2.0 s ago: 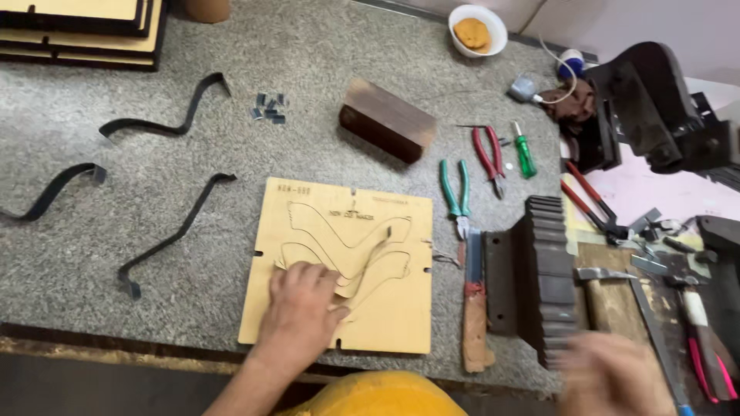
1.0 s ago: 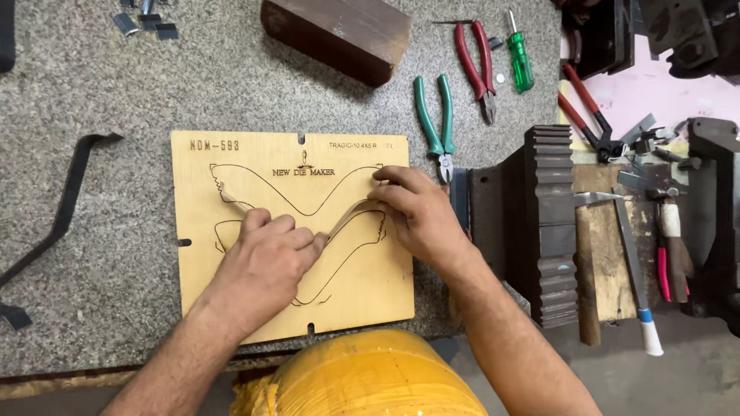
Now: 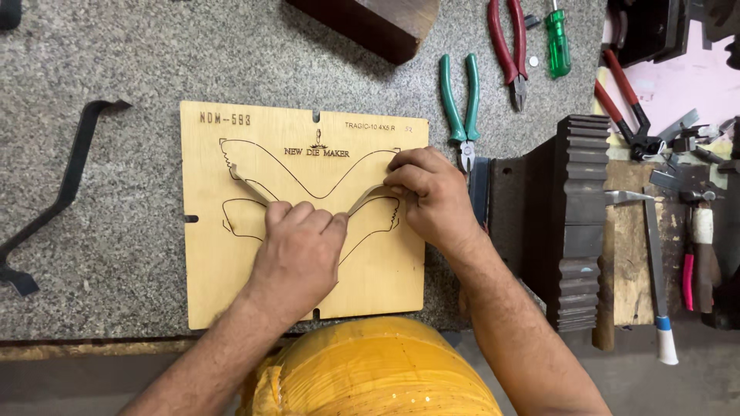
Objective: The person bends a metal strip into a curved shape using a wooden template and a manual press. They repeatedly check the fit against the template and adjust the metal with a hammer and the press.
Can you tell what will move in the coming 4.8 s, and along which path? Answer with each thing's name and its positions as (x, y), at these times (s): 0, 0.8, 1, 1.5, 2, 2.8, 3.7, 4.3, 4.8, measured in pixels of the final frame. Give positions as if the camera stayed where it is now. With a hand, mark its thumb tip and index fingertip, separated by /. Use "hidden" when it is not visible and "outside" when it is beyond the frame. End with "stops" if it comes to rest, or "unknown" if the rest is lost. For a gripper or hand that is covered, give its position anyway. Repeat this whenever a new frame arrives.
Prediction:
V-shaped bent metal strip: (343, 216) (394, 281) (450, 333) (610, 301) (695, 218) (683, 199) (714, 206) (662, 364) (368, 307)
left hand: (338, 238)/(343, 216) (253, 233)/(246, 199) (414, 213)/(426, 198) (644, 311)/(643, 289) (693, 227)/(698, 218) (669, 197)/(676, 198) (701, 200)/(702, 203) (696, 355)/(691, 337) (385, 344)/(386, 348)
right hand: (392, 182)/(389, 176) (486, 253)/(493, 244) (560, 309)/(586, 303) (728, 364)/outside (676, 395)/(692, 409) outside outside (738, 367)/outside (428, 290)/(431, 282)

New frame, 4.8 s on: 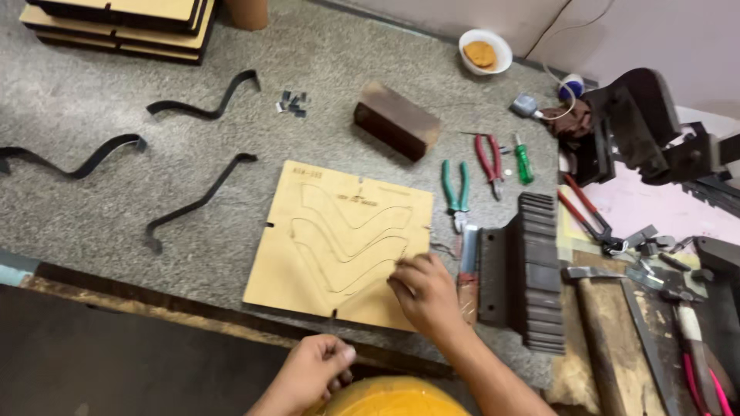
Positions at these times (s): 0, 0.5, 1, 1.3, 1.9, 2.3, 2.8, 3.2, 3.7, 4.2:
V-shaped bent metal strip: (341, 290) (334, 259) (335, 231) (333, 233) (340, 230) (345, 234) (325, 244) stops
left hand: (353, 341)/(354, 351) (340, 276)/(339, 267) (353, 233)/(358, 224) (354, 234)/(359, 227) (353, 237)/(360, 229) (342, 247)/(342, 236) (316, 246)/(322, 217) (304, 236)/(315, 227) (302, 238)/(315, 227) (314, 238)/(323, 227)
right hand: (391, 283)/(394, 274) (392, 255)/(397, 240) (400, 242)/(404, 233) (402, 237)/(406, 227) (380, 218)/(374, 206) (382, 222)/(372, 216) (380, 222)/(372, 215) (382, 223)/(369, 216) stops

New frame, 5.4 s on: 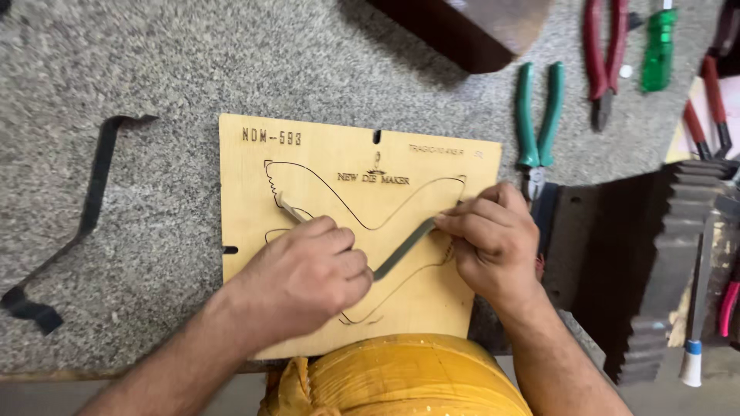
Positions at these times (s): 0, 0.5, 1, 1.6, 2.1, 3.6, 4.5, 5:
V-shaped bent metal strip: (377, 275) (547, 322) outside outside outside (559, 319) (400, 281) (391, 278)
left hand: (347, 284)/(345, 287) (484, 316)/(529, 325) outside (731, 217)/(736, 221) outside (520, 324)/(549, 331) (392, 296)/(393, 286) (379, 282)/(385, 275)
right hand: (452, 223)/(437, 214) (724, 363)/outside outside outside outside (664, 376)/(685, 372) (487, 308)/(498, 292) (500, 258)/(501, 231)

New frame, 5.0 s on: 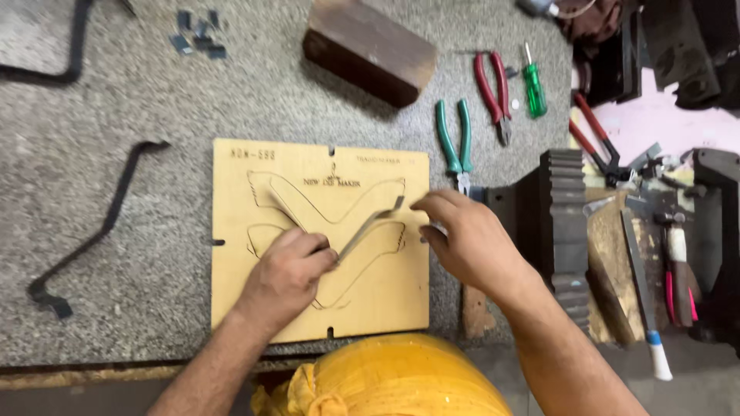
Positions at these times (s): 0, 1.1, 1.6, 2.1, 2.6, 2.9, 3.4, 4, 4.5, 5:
V-shaped bent metal strip: (339, 260) (331, 261) (333, 264) (336, 263) (336, 264) (336, 263) (473, 273) outside outside (694, 373)
wooden-handled cross-peen hammer: (599, 277) (599, 277) (599, 277) hidden hidden hidden (577, 242) (601, 299) outside outside
left hand: (328, 265)/(332, 257) (313, 255)/(320, 232) (303, 252)/(319, 241) (300, 250)/(314, 241) (300, 249)/(316, 241) (304, 251)/(313, 247) (418, 259)/(430, 248) outside outside (695, 379)/(683, 369)
right hand: (424, 229)/(420, 206) (396, 208)/(393, 203) (399, 208)/(393, 205) (400, 210)/(393, 205) (401, 210)/(395, 205) (398, 210)/(390, 202) (607, 259)/(625, 250) (613, 338)/(631, 331) outside outside

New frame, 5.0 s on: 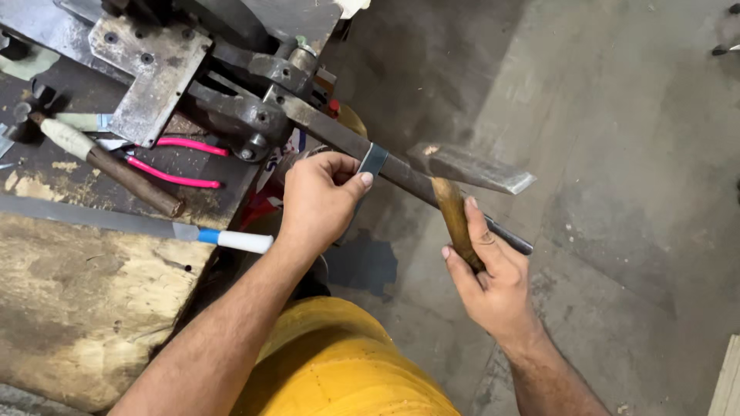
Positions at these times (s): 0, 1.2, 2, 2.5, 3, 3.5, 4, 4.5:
V-shaped bent metal strip: (370, 165) (373, 163) outside outside outside outside outside outside
wooden-handled cross-peen hammer: (453, 210) (423, 202) (293, 288) (83, 307) outside stops
left hand: (368, 176)/(360, 172) (372, 179)/(360, 177) outside outside outside outside outside outside
right hand: (448, 252)/(472, 202) (433, 243)/(437, 185) (321, 315)/(282, 264) (121, 309)/(74, 288) outside outside outside outside

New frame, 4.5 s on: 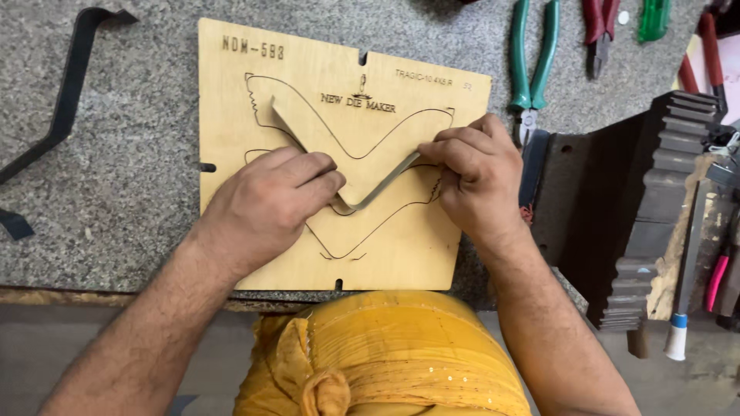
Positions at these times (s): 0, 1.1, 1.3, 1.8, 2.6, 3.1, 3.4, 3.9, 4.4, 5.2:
V-shaped bent metal strip: (353, 208) (359, 211) (361, 210) (379, 225) (535, 405) (679, 382) (685, 359) (674, 336) (671, 338) (696, 353)
wooden-handled cross-peen hammer: (637, 335) (637, 335) (637, 335) (637, 335) (618, 241) (598, 364) (589, 408) (672, 408) (702, 404) outside
left hand: (316, 194)/(337, 177) (310, 166)/(323, 161) (311, 167)/(326, 160) (367, 229)/(372, 227) outside/(530, 404) (665, 385)/(680, 381) (674, 357)/(682, 353) (667, 333)/(669, 327) (664, 334)/(667, 329) (684, 350)/(688, 344)
right hand: (449, 156)/(425, 147) (452, 162)/(429, 152) (450, 161)/(430, 152) (473, 166)/(457, 145) (622, 273)/(648, 266) (608, 398)/(627, 387) outside outside outside outside

